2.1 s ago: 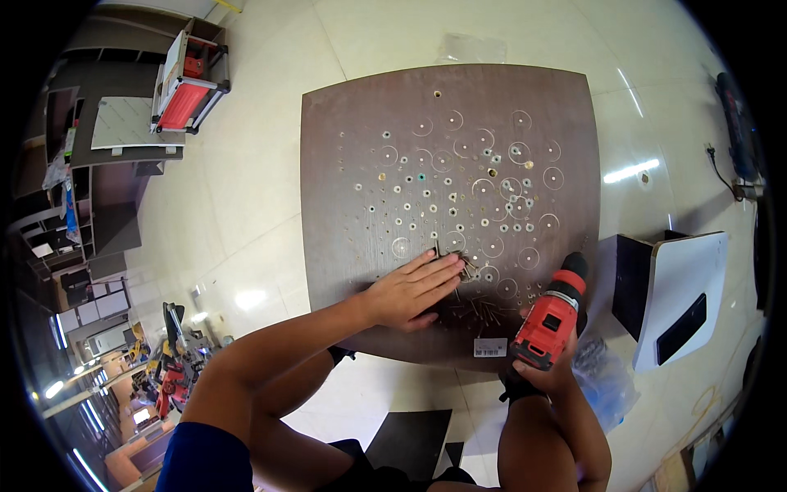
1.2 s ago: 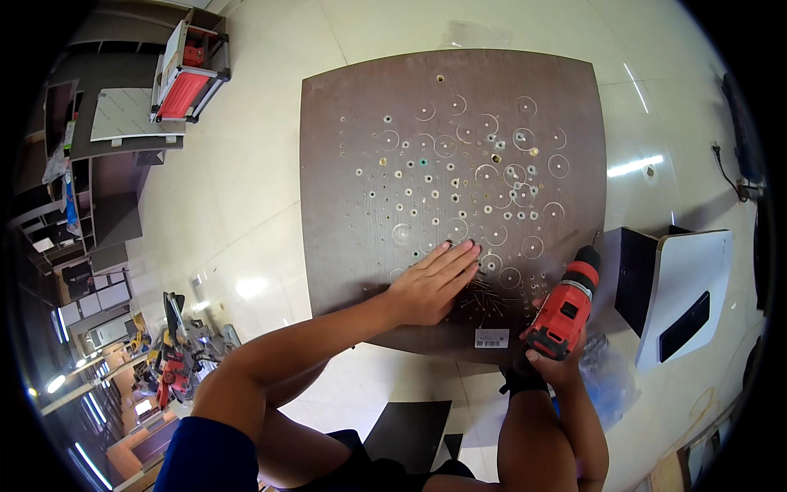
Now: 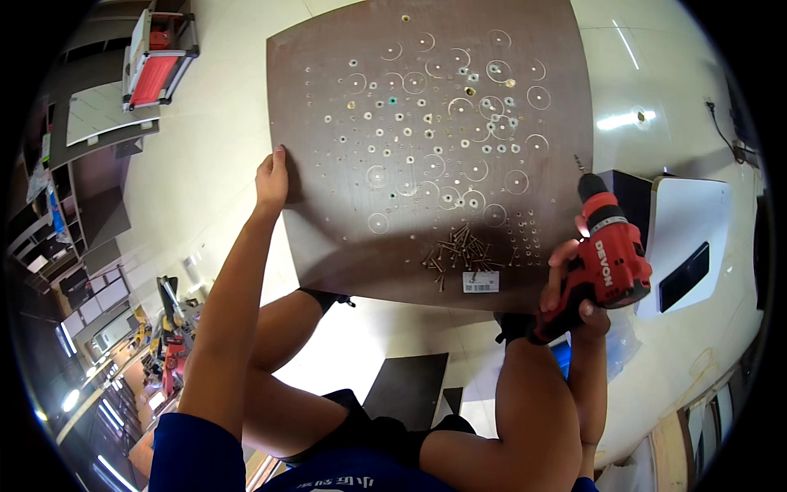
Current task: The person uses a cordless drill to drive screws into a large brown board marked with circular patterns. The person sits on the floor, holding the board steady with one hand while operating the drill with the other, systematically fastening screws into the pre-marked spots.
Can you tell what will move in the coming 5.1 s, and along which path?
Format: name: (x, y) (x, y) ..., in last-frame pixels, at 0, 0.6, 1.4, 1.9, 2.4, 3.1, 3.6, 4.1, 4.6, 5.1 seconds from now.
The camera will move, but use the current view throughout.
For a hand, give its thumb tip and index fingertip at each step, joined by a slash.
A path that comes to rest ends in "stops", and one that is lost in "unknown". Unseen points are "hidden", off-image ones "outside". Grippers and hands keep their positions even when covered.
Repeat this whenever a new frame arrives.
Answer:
red and black cordless drill: (611, 256) (639, 261) (670, 213) (742, 182) (606, 56) (543, 129) (540, 113) (542, 126) (534, 111) (532, 97)
large brown board with circular marks: (429, 146) (430, 149) (425, 161) (423, 169) (407, 163) stops
left hand: (280, 146)/(284, 159) (283, 165)/(288, 185) (288, 216)/(295, 226) (292, 218)/(284, 229) (507, 363)/(524, 314) (389, 283)/(368, 184) (394, 289)/(369, 182) unknown
right hand: (583, 305)/(578, 215) (608, 304)/(588, 250) (650, 258)/(615, 208) (740, 254)/(685, 181) (630, 173)/(585, 113) (565, 171)/(536, 128) (571, 160)/(550, 133) (574, 175)/(548, 139) (571, 137)/(545, 115) (583, 125)/(537, 102)

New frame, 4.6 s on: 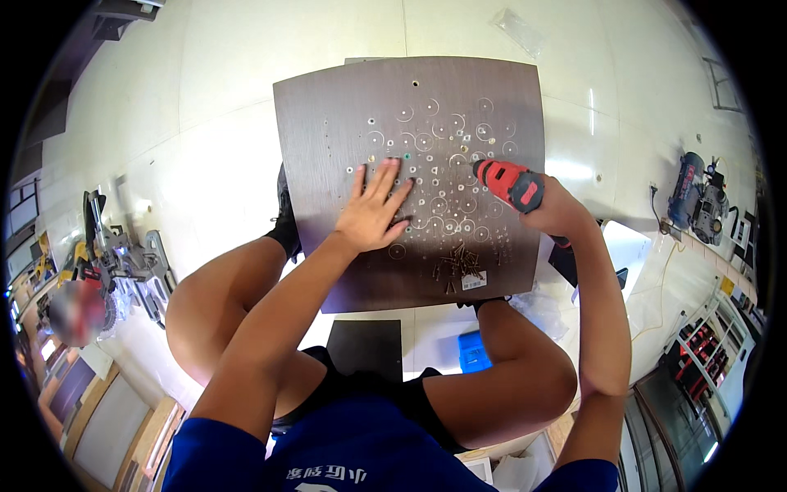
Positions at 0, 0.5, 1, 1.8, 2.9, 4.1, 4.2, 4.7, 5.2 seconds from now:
red and black cordless drill: (509, 184) (512, 179) (512, 175) (526, 172) (557, 184) (552, 179) (551, 176) (554, 171) (559, 174)
left hand: (401, 214)/(401, 172) (408, 208)/(416, 174) stops
right hand: (523, 208)/(514, 187) (532, 208)/(513, 183) (527, 201)/(528, 188) (533, 210)/(537, 197) (555, 222)/(544, 199) (547, 218)/(542, 202) (547, 217)/(541, 201) (553, 214)/(543, 194) (555, 217)/(548, 202)

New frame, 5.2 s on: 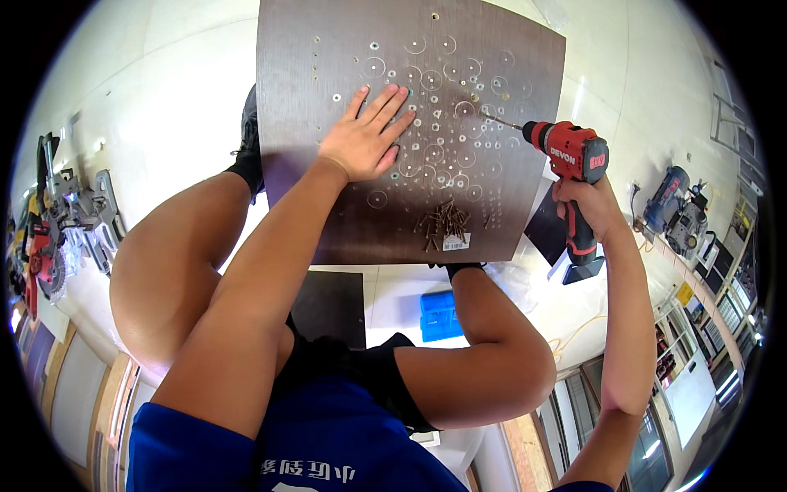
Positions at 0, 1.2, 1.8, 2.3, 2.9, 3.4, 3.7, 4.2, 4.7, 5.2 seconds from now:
red and black cordless drill: (573, 150) (522, 165) (521, 154) (522, 150) (520, 148) (520, 151) (521, 152) (523, 156) (533, 158) (527, 167)
right hand: (562, 192)/(554, 175) (511, 204)/(504, 186) (510, 198)/(503, 183) (510, 195)/(502, 176) (510, 193)/(503, 173) (508, 196)/(504, 176) (509, 196)/(505, 178) (510, 199)/(505, 177) (520, 204)/(510, 178) (509, 208)/(504, 184)

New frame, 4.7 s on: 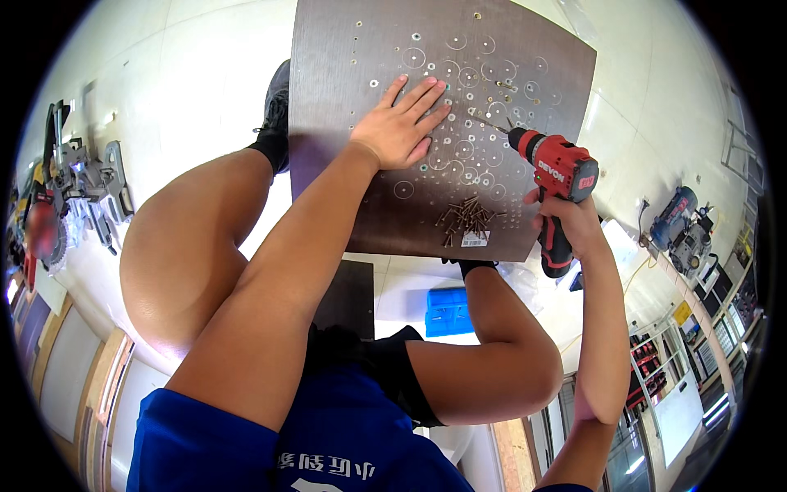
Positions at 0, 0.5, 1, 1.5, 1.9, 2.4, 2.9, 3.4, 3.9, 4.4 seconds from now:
red and black cordless drill: (561, 165) (554, 173) (544, 157) (552, 166) (555, 163) (536, 166) (542, 166) (533, 149) (531, 156) (535, 156)
right hand: (545, 208)/(536, 182) (534, 210)/(530, 188) (514, 191)/(517, 182) (522, 201)/(520, 191) (526, 201)/(527, 184) (511, 204)/(510, 185) (514, 201)/(514, 178) (505, 188)/(503, 173) (499, 194)/(500, 179) (503, 194)/(503, 180)

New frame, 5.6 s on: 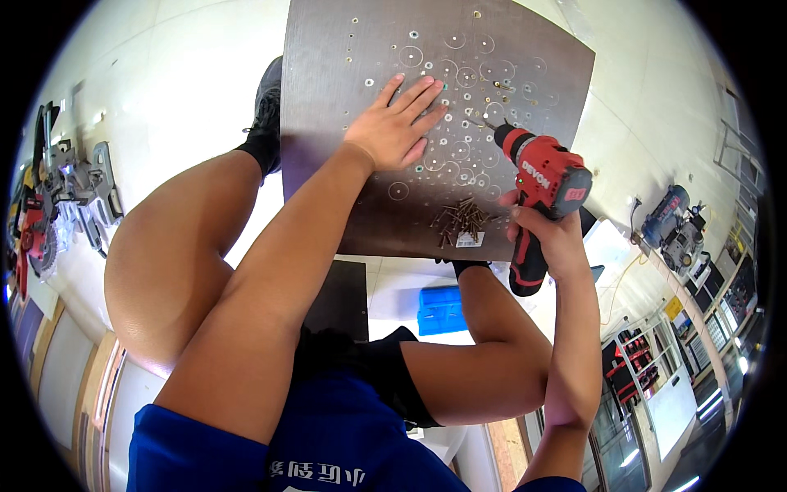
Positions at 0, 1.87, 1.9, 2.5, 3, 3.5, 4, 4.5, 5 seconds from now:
red and black cordless drill: (548, 173) (535, 139) (537, 139) (538, 144) (539, 143) (530, 144) (530, 140) (529, 146) (533, 149)
right hand: (517, 211)/(517, 185) (509, 181)/(508, 162) (512, 179)/(510, 160) (511, 182)/(508, 163) (509, 178)/(506, 162) (504, 184)/(505, 164) (493, 174)/(498, 157) (488, 175)/(496, 159) (492, 180)/(498, 166)

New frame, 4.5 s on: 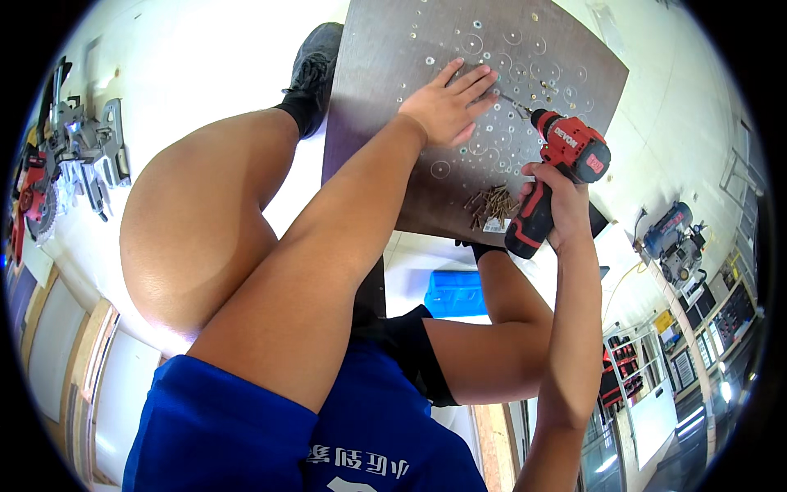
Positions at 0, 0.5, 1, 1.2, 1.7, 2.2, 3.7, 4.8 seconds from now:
red and black cordless drill: (572, 146) (574, 150) (573, 149) (577, 152) (581, 164) (577, 156) (574, 145) (594, 135)
right hand: (534, 167)/(539, 153) (536, 172)/(540, 160) (533, 173)/(536, 161) (543, 171)/(544, 159) (548, 186)/(551, 168) (544, 180)/(546, 163) (583, 182)/(579, 153) (584, 176)/(578, 153)

